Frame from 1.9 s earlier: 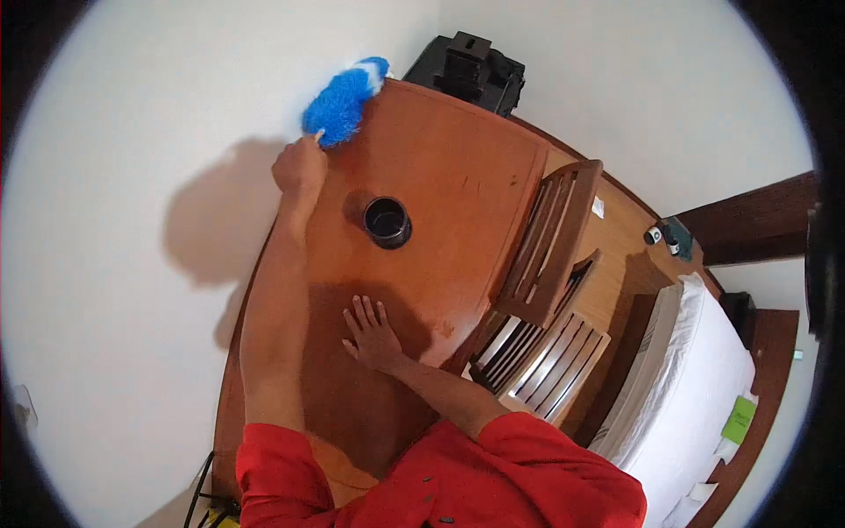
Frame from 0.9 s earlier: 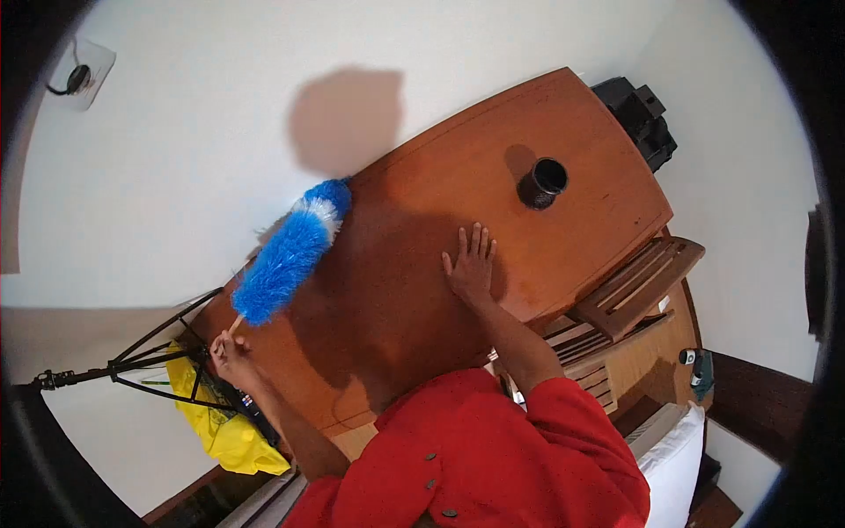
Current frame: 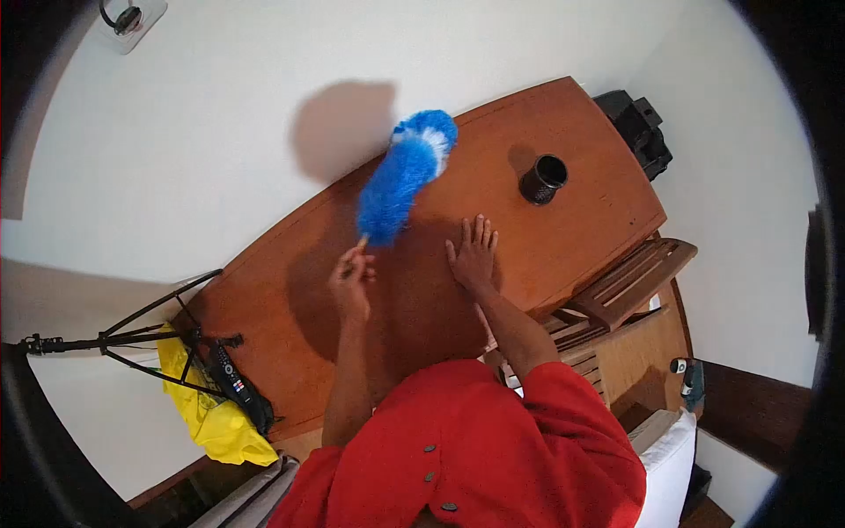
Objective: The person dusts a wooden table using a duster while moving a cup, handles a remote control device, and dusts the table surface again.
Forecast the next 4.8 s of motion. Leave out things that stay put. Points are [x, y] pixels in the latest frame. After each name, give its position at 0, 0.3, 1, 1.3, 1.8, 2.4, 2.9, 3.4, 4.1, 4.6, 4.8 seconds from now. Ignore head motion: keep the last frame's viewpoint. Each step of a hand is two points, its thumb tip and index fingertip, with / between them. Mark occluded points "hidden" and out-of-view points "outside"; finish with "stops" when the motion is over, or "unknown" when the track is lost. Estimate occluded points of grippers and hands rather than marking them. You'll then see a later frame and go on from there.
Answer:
blue and white duster: [401, 180] [425, 181] [433, 225] [381, 204] [384, 206] [426, 209] [358, 240] [435, 258] [429, 255] [481, 283] [533, 281]
left hand: [353, 255]/[360, 247] [382, 266]/[380, 252] [374, 297]/[369, 288] [359, 291]/[354, 283] [342, 282]/[339, 277] [353, 272]/[355, 266] [336, 325]/[335, 323] [363, 314]/[359, 309] [364, 318]/[363, 314] [398, 318]/[398, 311] [453, 308]/[455, 303]
right hand: [450, 241]/[468, 218] [449, 242]/[468, 219] [450, 243]/[470, 218] [450, 241]/[469, 218] [467, 252]/[484, 230] [470, 253]/[489, 232] [468, 254]/[488, 232] [474, 259]/[488, 234] [483, 270]/[494, 258] [517, 285]/[522, 289] [549, 268]/[568, 266]

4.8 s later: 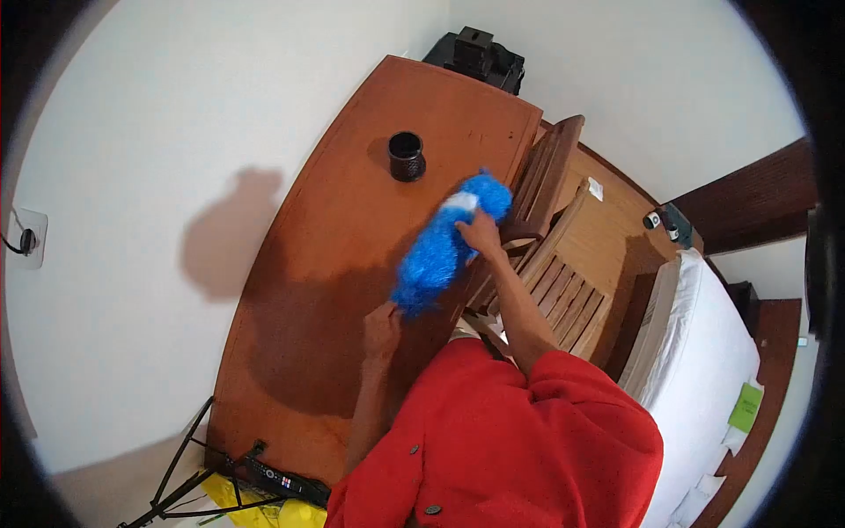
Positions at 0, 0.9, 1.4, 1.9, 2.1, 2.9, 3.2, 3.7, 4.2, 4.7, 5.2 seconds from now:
blue and white duster: [445, 244] [488, 170] [333, 129] [349, 179] [347, 182] [305, 243] [287, 225] [331, 165] [356, 166] [457, 167] [464, 158]
black cup: [407, 156] [407, 156] [407, 156] [406, 155] [406, 156] [372, 189] [348, 243] [310, 305] [319, 296] stops
left hand: [394, 310]/[393, 304] [443, 215]/[438, 214] [328, 207]/[325, 205] [339, 251]/[337, 250] [339, 255]/[337, 254] [320, 321]/[317, 320] [282, 304]/[277, 300] [325, 223]/[323, 218] [371, 233]/[369, 227] [403, 219]/[402, 212] [416, 201]/[416, 195]
right hand: [457, 224]/[473, 210] [461, 195]/[467, 183] [402, 176]/[423, 144] [403, 174]/[416, 150] [401, 179]/[416, 147] [374, 213]/[378, 174] [360, 264]/[350, 222] [326, 309]/[319, 284] [400, 252]/[399, 221] [406, 248]/[407, 225] [406, 250]/[406, 224]

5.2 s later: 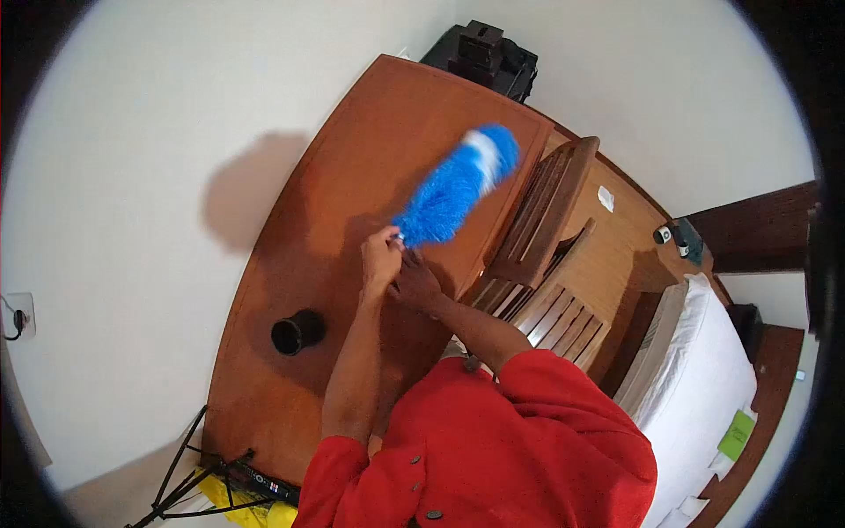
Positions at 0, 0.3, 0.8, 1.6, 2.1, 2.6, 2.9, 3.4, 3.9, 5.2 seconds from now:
blue and white duster: [453, 189] [434, 141] [407, 71] [517, 119] [379, 81] [354, 154] [436, 212] [440, 204] [440, 235] [389, 372]
left hand: [396, 239]/[397, 231] [396, 193]/[392, 181] [402, 108]/[399, 101] [450, 123]/[460, 124] [364, 118]/[362, 114] [351, 229]/[345, 221] [373, 279]/[377, 285] [409, 291]/[413, 276] [404, 329]/[404, 310] [356, 440]/[358, 428]
right hand: [386, 286]/[388, 256] [385, 283]/[385, 253] [384, 282]/[384, 253] [385, 283]/[386, 254] [385, 283]/[384, 253] [385, 279]/[385, 253] [418, 246]/[428, 220] [441, 221]/[465, 199] [414, 251]/[420, 225] [369, 391]/[373, 367]

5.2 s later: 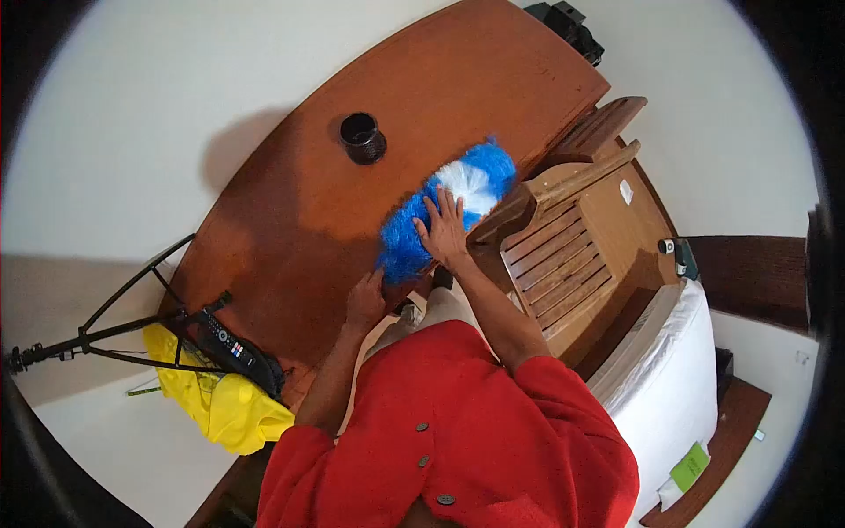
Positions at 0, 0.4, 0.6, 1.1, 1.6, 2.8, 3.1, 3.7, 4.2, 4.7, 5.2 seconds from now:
blue and white duster: [442, 206] [436, 194] [446, 180] [434, 182] [384, 241] [285, 224] [273, 242] [322, 228] [322, 224] [292, 230] [297, 220]
remote control with black pouch: [238, 352] [238, 352] [238, 352] [238, 352] [238, 352] [238, 352] [238, 352] [238, 352] [238, 352] [237, 351] [271, 358]
left hand: [375, 283]/[381, 270] [383, 274]/[386, 259] [403, 260]/[407, 248] [389, 266]/[394, 250] [329, 330]/[332, 312] [301, 311]/[301, 308] [304, 320]/[304, 320] [357, 318]/[338, 304] [285, 348]/[276, 343] [240, 343]/[216, 351] [271, 360]/[252, 354]
right hand: [416, 220]/[428, 196] [420, 233]/[441, 204] [422, 245]/[438, 216] [428, 251]/[446, 218] [432, 245]/[442, 221] [427, 242]/[442, 219] [427, 243]/[441, 220] [396, 265]/[401, 241] [349, 313]/[336, 291] [339, 311]/[342, 294] [331, 305]/[329, 288]

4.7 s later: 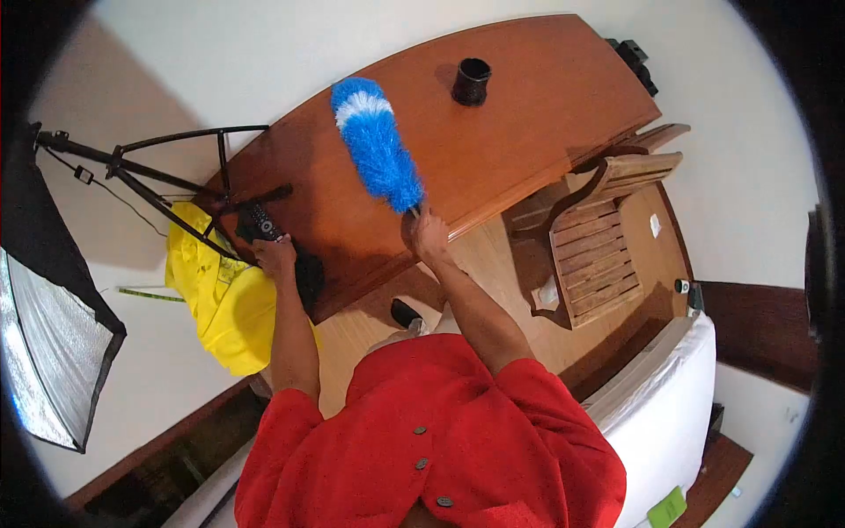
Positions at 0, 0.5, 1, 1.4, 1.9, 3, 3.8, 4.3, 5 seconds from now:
blue and white duster: [376, 145] [384, 137] [384, 139] [384, 139] [384, 139] [384, 139] [384, 139] [384, 139] [388, 130]
remote control with black pouch: [276, 247] [313, 262] [367, 299] [358, 299] [370, 287] [402, 266] [482, 278] [501, 258] [509, 240]
left hand: [284, 237]/[252, 241] [313, 263]/[294, 253] [368, 305]/[360, 281] [353, 302]/[357, 287] [374, 294]/[366, 263] [398, 264]/[366, 260] [480, 277]/[470, 288] [453, 206]/[435, 228] [447, 206]/[437, 210]
right hand: [414, 218]/[420, 204] [406, 212]/[410, 195] [376, 285]/[347, 259] [376, 296]/[360, 283] [400, 292]/[388, 278] [408, 288]/[411, 267] [483, 281]/[478, 281] [508, 271]/[497, 264] [516, 248]/[508, 238]

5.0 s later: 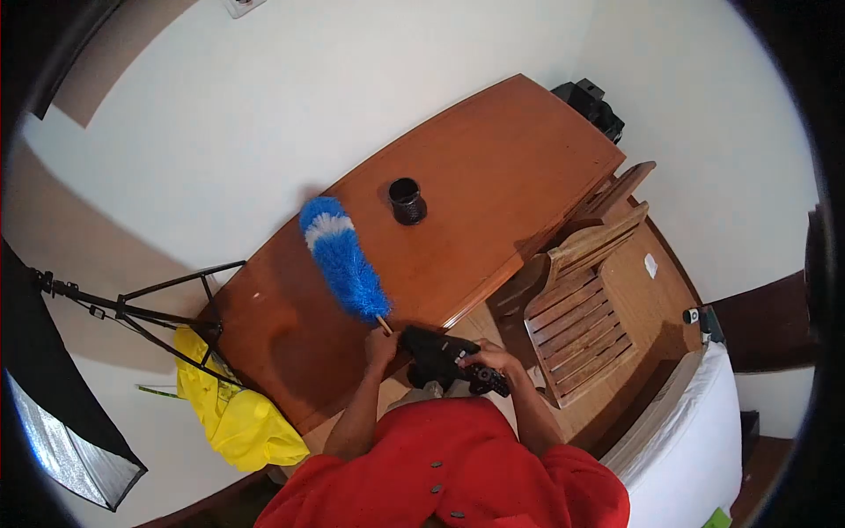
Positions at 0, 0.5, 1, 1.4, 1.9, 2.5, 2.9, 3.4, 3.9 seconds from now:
blue and white duster: [343, 260] [339, 261] [342, 262] [343, 265] [343, 267] [343, 268] [345, 268] [381, 268] [326, 326]
remote control with black pouch: [452, 360] [460, 341] [562, 348] [560, 351] [564, 355] [565, 344] [571, 341] [570, 329] [570, 329]
left hand: [398, 331]/[391, 335] [379, 330]/[372, 327] [388, 328]/[384, 329] [395, 329]/[388, 332] [393, 331]/[388, 334] [393, 331]/[389, 334] [391, 328]/[386, 332] [395, 344]/[391, 339] [375, 380]/[369, 376]
right hand: [460, 366]/[456, 354] [471, 348]/[452, 329] [559, 347]/[553, 339] [567, 352]/[572, 344] [569, 352]/[575, 347] [574, 332]/[582, 331] [583, 323]/[593, 321] [437, 302]/[439, 273] [382, 330]/[380, 312]

